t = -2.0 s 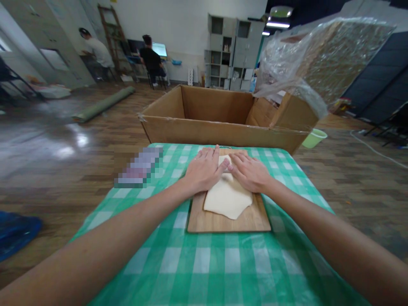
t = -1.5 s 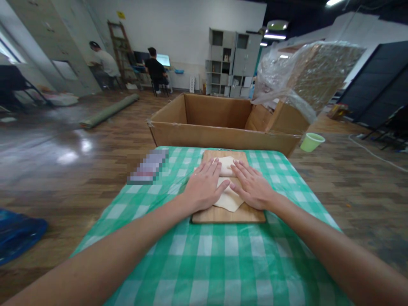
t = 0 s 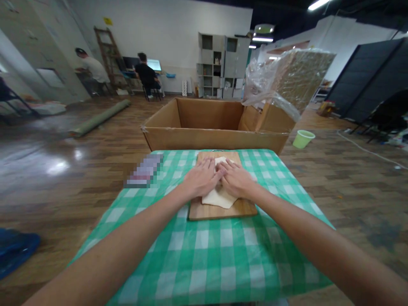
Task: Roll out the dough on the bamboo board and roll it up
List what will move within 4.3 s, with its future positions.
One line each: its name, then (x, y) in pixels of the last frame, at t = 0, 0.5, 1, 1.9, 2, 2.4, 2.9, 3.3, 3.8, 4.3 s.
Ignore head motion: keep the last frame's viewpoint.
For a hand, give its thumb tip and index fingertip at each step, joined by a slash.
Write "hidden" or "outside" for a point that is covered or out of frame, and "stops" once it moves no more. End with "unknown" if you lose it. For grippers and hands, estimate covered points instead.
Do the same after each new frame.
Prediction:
wooden rolling pin: (220, 180) (222, 193) (224, 201) (223, 201) (221, 193) (219, 173) (219, 175) (218, 187) (258, 157) (255, 158)
left hand: (223, 174)/(220, 167) (232, 207)/(220, 180) (235, 241)/(222, 197) (220, 227)/(221, 197) (221, 208)/(219, 184) unknown
right hand: (220, 177)/(216, 168) (219, 205)/(218, 180) (223, 237)/(222, 199) (234, 229)/(228, 198) (232, 209)/(227, 186) (222, 164)/(220, 160) (222, 169)/(220, 166) (227, 188)/(225, 178) (254, 165)/(260, 171) (255, 168)/(260, 173)

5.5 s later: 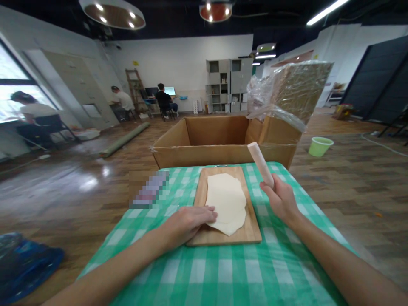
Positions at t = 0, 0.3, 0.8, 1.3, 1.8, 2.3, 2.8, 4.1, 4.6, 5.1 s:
wooden rolling pin: (265, 173) (263, 174) (261, 173) (227, 191) (221, 192) (222, 181) (222, 192) (221, 173) stops
left hand: (205, 223)/(217, 226) (223, 211)/(228, 196) (231, 202)/(232, 186) (200, 170)/(207, 172) (214, 185)/(213, 176) (214, 175)/(214, 174) (217, 190)/(214, 178) (218, 167)/(219, 166) (214, 162)/(216, 160) (214, 164)/(215, 163)
right hand: (262, 183)/(268, 190) (260, 185)/(266, 191) (257, 185)/(263, 190) (239, 195)/(252, 203) (227, 187)/(231, 185) (226, 175)/(225, 172) (226, 186)/(227, 182) (222, 168)/(220, 167) (220, 163)/(221, 162) unknown

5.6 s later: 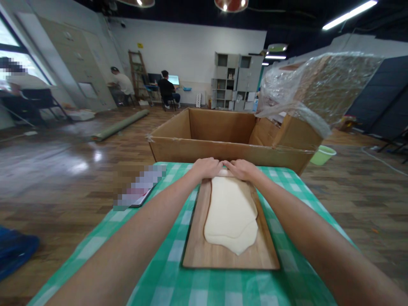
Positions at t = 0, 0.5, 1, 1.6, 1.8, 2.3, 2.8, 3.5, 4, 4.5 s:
wooden rolling pin: (224, 173) (226, 178) (225, 182) (228, 187) (227, 191) (229, 179) (231, 192) (235, 195) (228, 189) (232, 205)
left hand: (221, 167)/(218, 170) (223, 171)/(218, 162) (225, 184)/(217, 167) (224, 199)/(218, 180) (223, 207)/(220, 185) (225, 177)/(219, 167) (227, 212)/(219, 185) unknown
right hand: (226, 167)/(227, 166) (227, 175)/(229, 170) (225, 181)/(235, 165) (228, 206)/(237, 178) (234, 211)/(237, 184) (235, 176)/(234, 173) (238, 210)/(243, 185) (243, 217)/(244, 190) (235, 181)/(231, 175) (240, 202)/(243, 183)

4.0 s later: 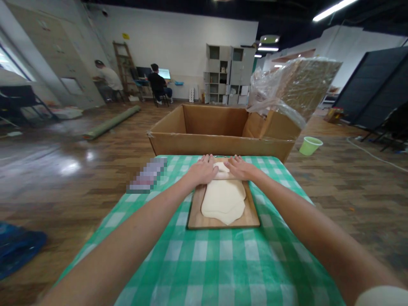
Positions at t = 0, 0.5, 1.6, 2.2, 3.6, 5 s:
wooden rolling pin: (221, 176) (224, 186) (227, 193) (227, 202) (217, 217) (221, 183)
flat sheet of pale dough: (223, 195) (224, 195) (224, 196) (226, 193) (224, 195) (221, 182)
left hand: (217, 168)/(214, 158) (221, 185)/(214, 172) (224, 183)/(220, 171) (226, 200)/(222, 184) (222, 176)/(215, 170) (219, 151)/(214, 152)
right hand: (227, 168)/(224, 164) (230, 183)/(233, 169) (230, 186)/(229, 178) (231, 201)/(233, 183) (236, 215)/(230, 211) (235, 187)/(231, 185)

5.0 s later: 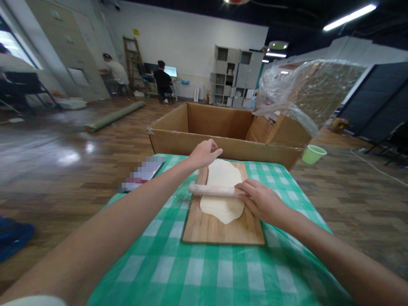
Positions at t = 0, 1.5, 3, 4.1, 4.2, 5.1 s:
wooden rolling pin: (223, 191) (230, 218) (229, 209) (231, 228) (231, 232) (227, 208)
left hand: (223, 155)/(218, 155) (220, 244)/(221, 208) (223, 220)/(222, 193) (210, 230)/(220, 224) (210, 230)/(219, 227) (218, 212)/(221, 201)
right hand: (239, 197)/(234, 194) (243, 252)/(241, 211) (244, 224)/(238, 197) (256, 234)/(246, 228) (256, 239)/(245, 230) (240, 211)/(234, 199)

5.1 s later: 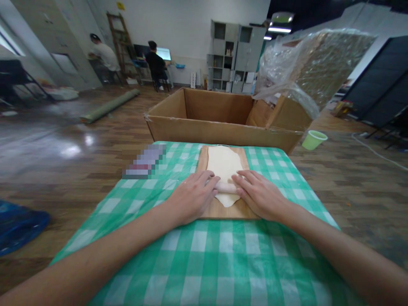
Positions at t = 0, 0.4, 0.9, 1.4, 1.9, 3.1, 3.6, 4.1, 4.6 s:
wooden rolling pin: (226, 188) (227, 170) (227, 178) (232, 191) (225, 170) (225, 178) (227, 158) (223, 148) (222, 145)
flat sheet of pale dough: (225, 173) (224, 178) (226, 177) (227, 175) (224, 178) (226, 175) (224, 183) stops
left hand: (218, 192)/(220, 183) (223, 160)/(219, 153) (229, 182)/(221, 164) (235, 218)/(225, 182) (224, 161)/(218, 150) (230, 176)/(218, 158) (225, 148)/(219, 149) (220, 138)/(215, 141) (216, 135)/(210, 138)
right hand: (238, 190)/(232, 180) (236, 161)/(237, 160) (237, 176)/(238, 162) (240, 211)/(243, 179) (230, 163)/(229, 157) (231, 173)/(233, 160) (230, 151)/(228, 148) (228, 143)/(228, 141) (225, 134)/(233, 139)

